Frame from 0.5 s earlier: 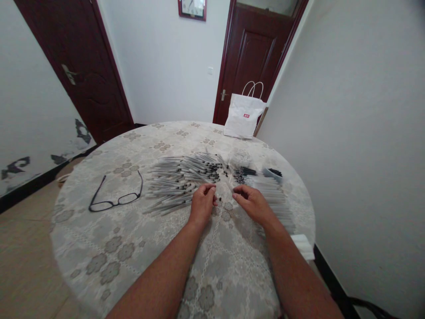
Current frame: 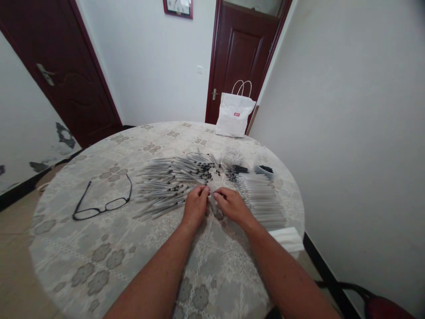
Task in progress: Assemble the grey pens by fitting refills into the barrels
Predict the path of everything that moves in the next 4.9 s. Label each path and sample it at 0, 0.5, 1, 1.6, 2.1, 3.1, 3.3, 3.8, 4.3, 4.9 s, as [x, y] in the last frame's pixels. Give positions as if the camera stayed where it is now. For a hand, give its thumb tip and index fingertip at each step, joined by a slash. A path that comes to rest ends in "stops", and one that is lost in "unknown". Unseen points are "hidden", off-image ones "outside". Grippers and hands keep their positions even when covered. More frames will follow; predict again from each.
translucent grey pen barrel: [213, 203] [214, 201] [205, 201] [229, 199] [256, 183] [256, 182] [256, 183] hidden hidden hidden
translucent grey pen barrel: hidden hidden hidden hidden hidden hidden hidden [198, 196] [199, 199] [207, 200]
left hand: [209, 188]/[211, 192] [213, 194]/[213, 192] [208, 193]/[203, 182] [217, 191]/[214, 192] [218, 192]/[215, 196] [217, 192]/[215, 197] [216, 191]/[214, 196] [228, 205]/[225, 210] [231, 252]/[239, 260] [227, 236]/[236, 244]
right hand: [217, 194]/[213, 197] [215, 199]/[214, 198] [243, 181]/[238, 179] [232, 203]/[229, 200] [271, 184]/[268, 183] [274, 184]/[268, 178] [273, 185]/[268, 178] [265, 186]/[260, 180] [203, 203]/[205, 200] [213, 204]/[214, 204]

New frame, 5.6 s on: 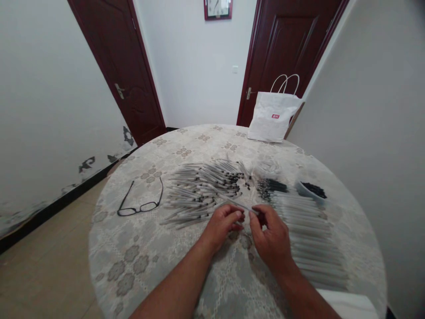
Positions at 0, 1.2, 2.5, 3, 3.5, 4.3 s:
translucent grey pen barrel: [242, 207] [228, 205] [228, 211] [221, 201] [220, 204] [232, 203]
left hand: [241, 214]/[243, 213] [230, 201]/[233, 207] [222, 198]/[224, 202] [221, 196]/[215, 188] [227, 203]/[226, 195] [221, 196]/[224, 196]
right hand: [253, 215]/[253, 210] [236, 218]/[232, 223] [234, 221]/[227, 218] [247, 217]/[242, 212] [277, 181]/[273, 174] [247, 202]/[242, 215]

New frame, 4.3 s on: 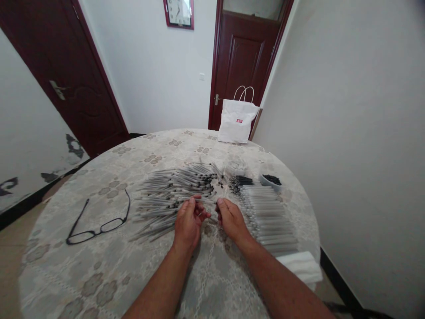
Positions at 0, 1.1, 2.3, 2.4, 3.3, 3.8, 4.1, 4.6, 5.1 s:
translucent grey pen barrel: [207, 203] [204, 201] [206, 202] [206, 202] [206, 202] [206, 203] [205, 205] [197, 204] [199, 208]

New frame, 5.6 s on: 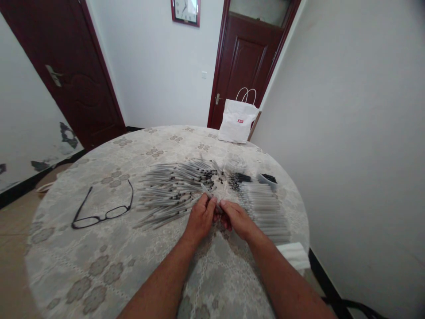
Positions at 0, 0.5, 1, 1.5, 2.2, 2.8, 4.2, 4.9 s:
translucent grey pen barrel: [211, 198] [202, 204] [204, 194] [213, 203] [252, 198] [256, 189] hidden hidden
thin black pen refill: hidden [228, 206] [242, 176] hidden hidden hidden hidden hidden
left hand: [216, 198]/[216, 206] [196, 190]/[199, 199] [211, 197]/[212, 197] [216, 200]/[217, 205] [217, 198]/[218, 204] [202, 192]/[205, 197] [205, 192]/[205, 193] [213, 194]/[215, 200]
right hand: [221, 201]/[218, 216] [236, 204]/[234, 207] [249, 175]/[248, 177] [233, 190]/[232, 190] [254, 203]/[252, 202] [271, 194]/[267, 194] [226, 199]/[226, 197] [217, 206]/[217, 211]

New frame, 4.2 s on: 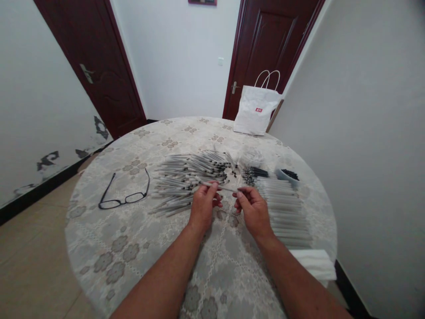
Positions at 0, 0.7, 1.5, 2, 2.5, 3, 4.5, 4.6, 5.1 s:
translucent grey pen barrel: [222, 187] [222, 192] [222, 192] [219, 191] [210, 183] [218, 196] [225, 192] stops
left hand: [216, 184]/[217, 185] [225, 188]/[227, 194] [223, 187]/[225, 193] [220, 185]/[223, 194] [215, 183]/[219, 184] [223, 188]/[225, 187] [222, 187]/[224, 191] stops
right hand: [239, 193]/[238, 191] [228, 200]/[228, 205] [228, 200]/[226, 205] [227, 203]/[223, 203] [235, 200]/[231, 197] [266, 165]/[263, 160] [235, 189]/[234, 200] [233, 191]/[233, 199] [237, 189]/[232, 201]

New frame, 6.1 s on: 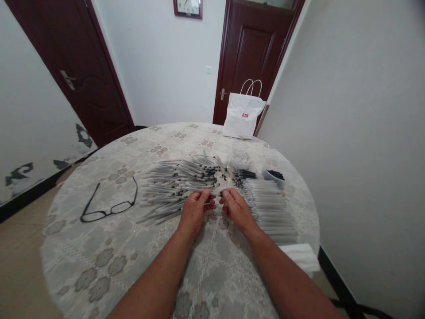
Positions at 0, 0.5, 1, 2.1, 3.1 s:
left hand: [209, 190]/[212, 194] [210, 190]/[212, 194] [209, 190]/[212, 194] [207, 188]/[208, 193] [216, 195]/[215, 206]
right hand: [224, 193]/[221, 197] [227, 190]/[222, 197] [220, 195]/[220, 196] [256, 196]/[252, 197] [220, 215]/[216, 208]

